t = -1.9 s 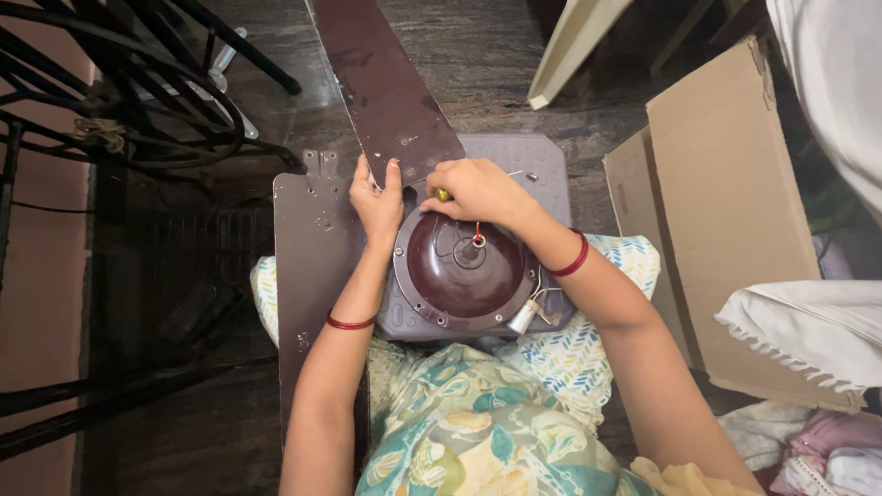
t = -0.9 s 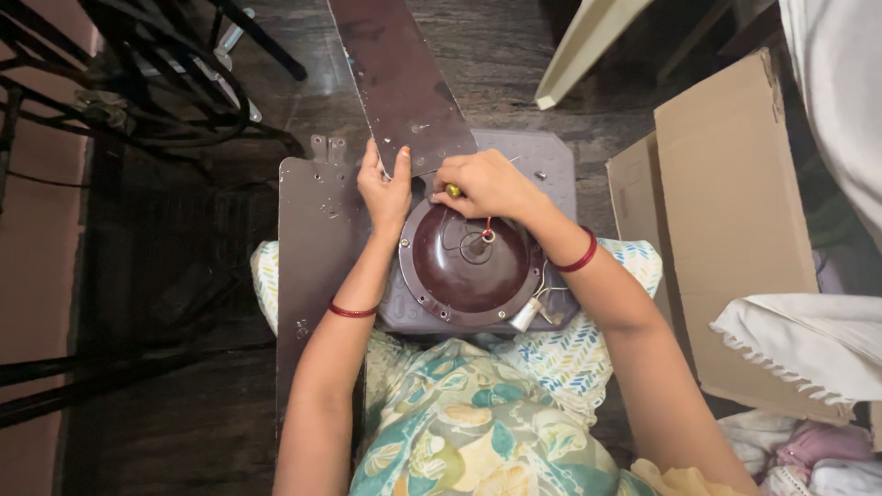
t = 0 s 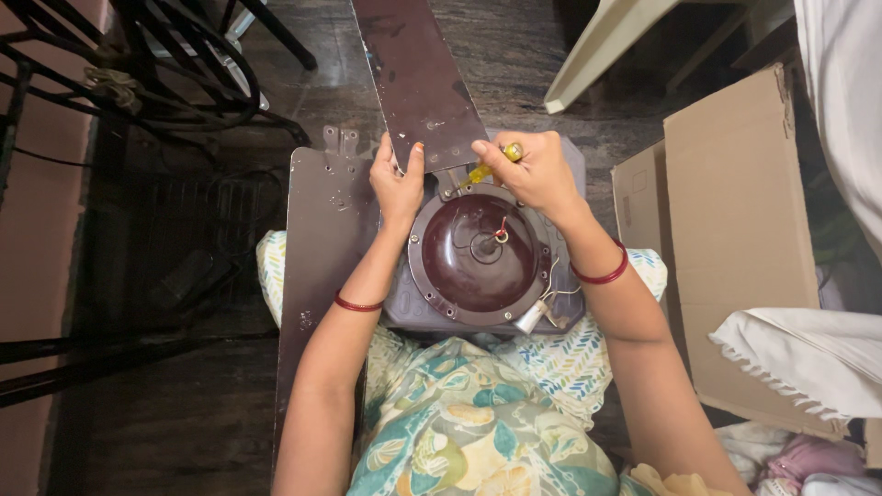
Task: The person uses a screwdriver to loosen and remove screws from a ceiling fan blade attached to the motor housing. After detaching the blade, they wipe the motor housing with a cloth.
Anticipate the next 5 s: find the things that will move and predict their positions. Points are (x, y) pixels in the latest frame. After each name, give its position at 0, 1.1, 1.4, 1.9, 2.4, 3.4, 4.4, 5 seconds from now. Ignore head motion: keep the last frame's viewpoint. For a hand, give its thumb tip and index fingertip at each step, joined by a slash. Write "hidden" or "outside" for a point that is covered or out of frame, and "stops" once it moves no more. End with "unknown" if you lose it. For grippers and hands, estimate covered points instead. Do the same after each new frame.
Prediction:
right hand: (479, 144)/(486, 165) (486, 141)/(493, 170) (486, 141)/(498, 156) (471, 183)/(485, 171) (458, 162)/(483, 140) (482, 166)/(473, 135) (469, 164)/(474, 129) (449, 186)/(455, 174)

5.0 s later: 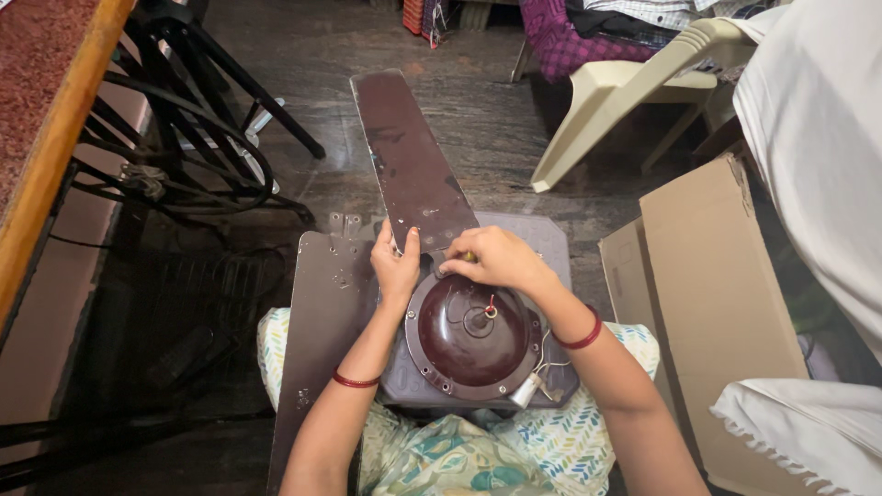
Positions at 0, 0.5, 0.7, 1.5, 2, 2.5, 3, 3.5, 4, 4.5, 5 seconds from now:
yellow-handled screwdriver: (467, 256) (459, 264) (456, 263) (455, 267) (468, 262) (458, 273) (459, 269) (462, 268) (462, 271) (459, 261) (461, 258)

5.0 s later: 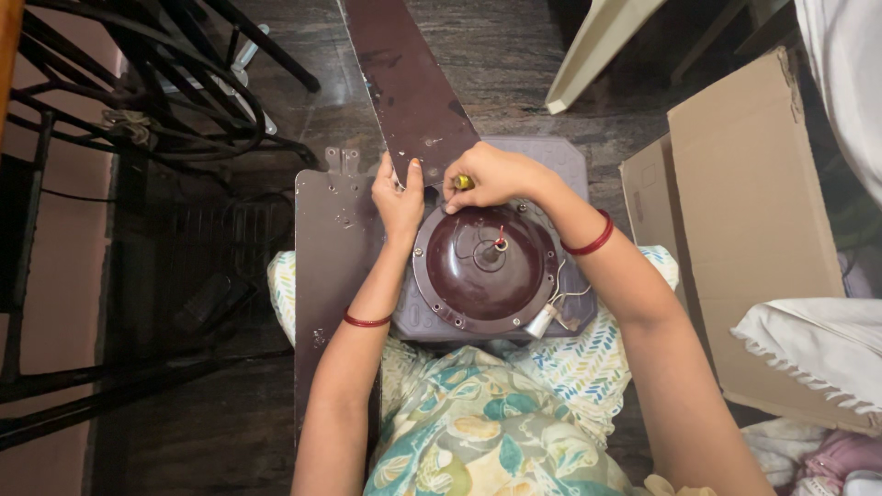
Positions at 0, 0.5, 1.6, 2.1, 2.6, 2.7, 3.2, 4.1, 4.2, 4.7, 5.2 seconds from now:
brown ceiling fan blade: (405, 80) (410, 78) (385, 95) (351, 179) (330, 259) (327, 261) (335, 267) (320, 259) stops
yellow-handled screwdriver: (462, 183) (507, 176) (600, 242) (498, 338) (388, 359) (386, 361) (373, 336) (330, 321) (167, 295) outside (383, 358)
light blue cloth: hidden hidden hidden hidden hidden hidden hidden hidden hidden outside (371, 281)
left hand: (414, 162)/(406, 145) (418, 162)/(410, 146) (372, 179)/(359, 154) (314, 313)/(301, 283) (295, 406)/(280, 378) (294, 412)/(278, 384) (292, 409)/(274, 400) (310, 336)/(304, 301) (177, 305)/(160, 293) outside (370, 362)/(392, 337)
right hand: (452, 213)/(450, 200) (495, 194)/(494, 183) (566, 235)/(572, 227) (457, 334)/(455, 318) (382, 365)/(367, 331) (379, 365)/(364, 332) (384, 349)/(367, 321) (350, 371)/(346, 316) (346, 372)/(341, 314) (351, 352)/(339, 318) (403, 315)/(387, 252)

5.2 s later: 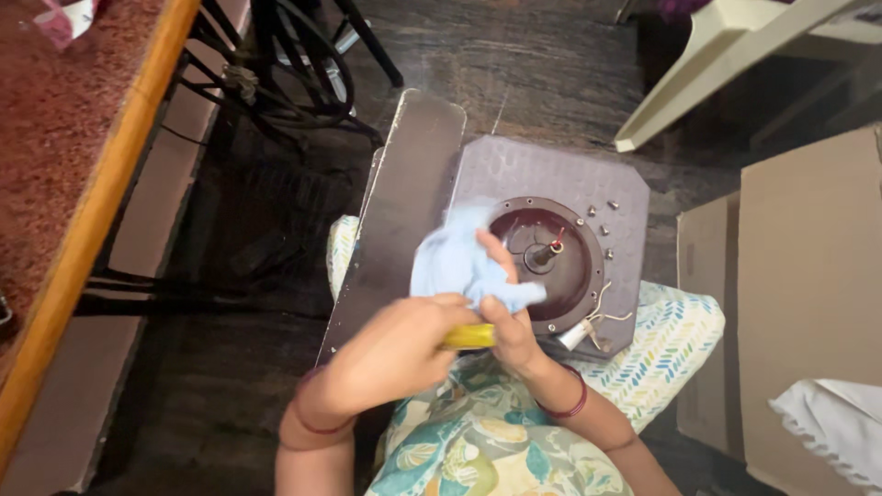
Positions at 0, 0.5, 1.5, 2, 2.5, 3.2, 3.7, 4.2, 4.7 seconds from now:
yellow-handled screwdriver: (463, 336) (492, 189) (518, 198) (532, 203) stops
light blue cloth: (466, 265) (555, 337) (514, 201) (561, 199) (501, 196) (544, 213) (519, 191) (607, 221) (620, 256)
left hand: (452, 337)/(476, 319) (479, 205)/(484, 192) (485, 230)/(496, 208) (485, 228)/(495, 200) (478, 232)/(491, 200) (481, 231)/(494, 198) (481, 233)/(493, 197) (483, 231)/(495, 200) (482, 234)/(503, 203)
right hand: (487, 303)/(481, 243) (555, 357)/(549, 330) (509, 239)/(500, 236) (577, 227)/(549, 217) (523, 230)/(493, 237) (559, 251)/(532, 247) (521, 226)/(504, 221) (588, 249)/(569, 224) (606, 284)/(594, 252)

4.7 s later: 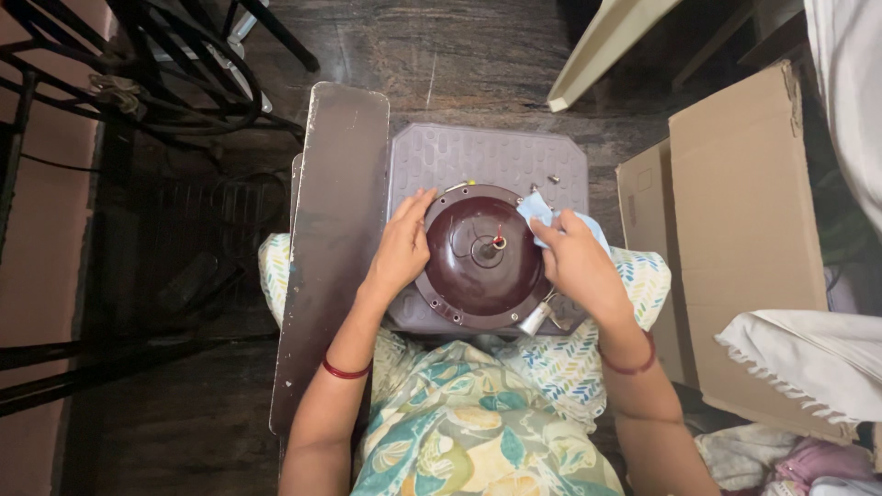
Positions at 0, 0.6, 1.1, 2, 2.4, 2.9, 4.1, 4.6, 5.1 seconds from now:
light blue cloth: (557, 220) (506, 187) (476, 184) (539, 201) (524, 198) (534, 200) (526, 198) (521, 197) (556, 238)
right hand: (548, 251)/(531, 221) (494, 223)/(472, 201) (479, 229)/(449, 217) (533, 229)/(507, 197) (532, 217)/(523, 194) (546, 225)/(521, 207) (526, 208)/(530, 192) (541, 221)/(524, 201) (562, 268)/(538, 239)

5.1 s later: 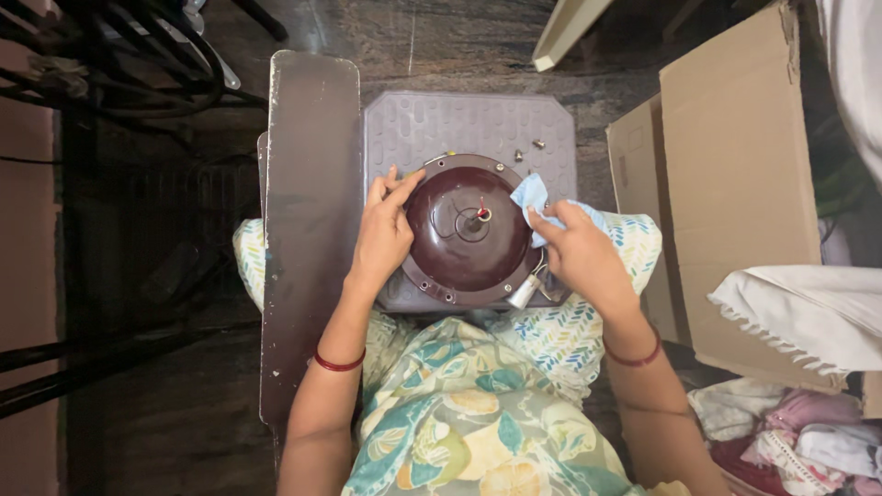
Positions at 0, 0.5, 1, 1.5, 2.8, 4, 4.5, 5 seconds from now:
light blue cloth: (546, 209) (544, 280) (532, 206) (520, 285) (521, 296) (502, 300) (506, 302) (511, 305)
right hand: (553, 241)/(528, 213) (530, 317)/(508, 279) (543, 240)/(525, 207) (510, 318)/(499, 285) (505, 328)/(482, 300) (495, 303)/(511, 280) (508, 295)/(517, 271) (532, 309)/(504, 285)

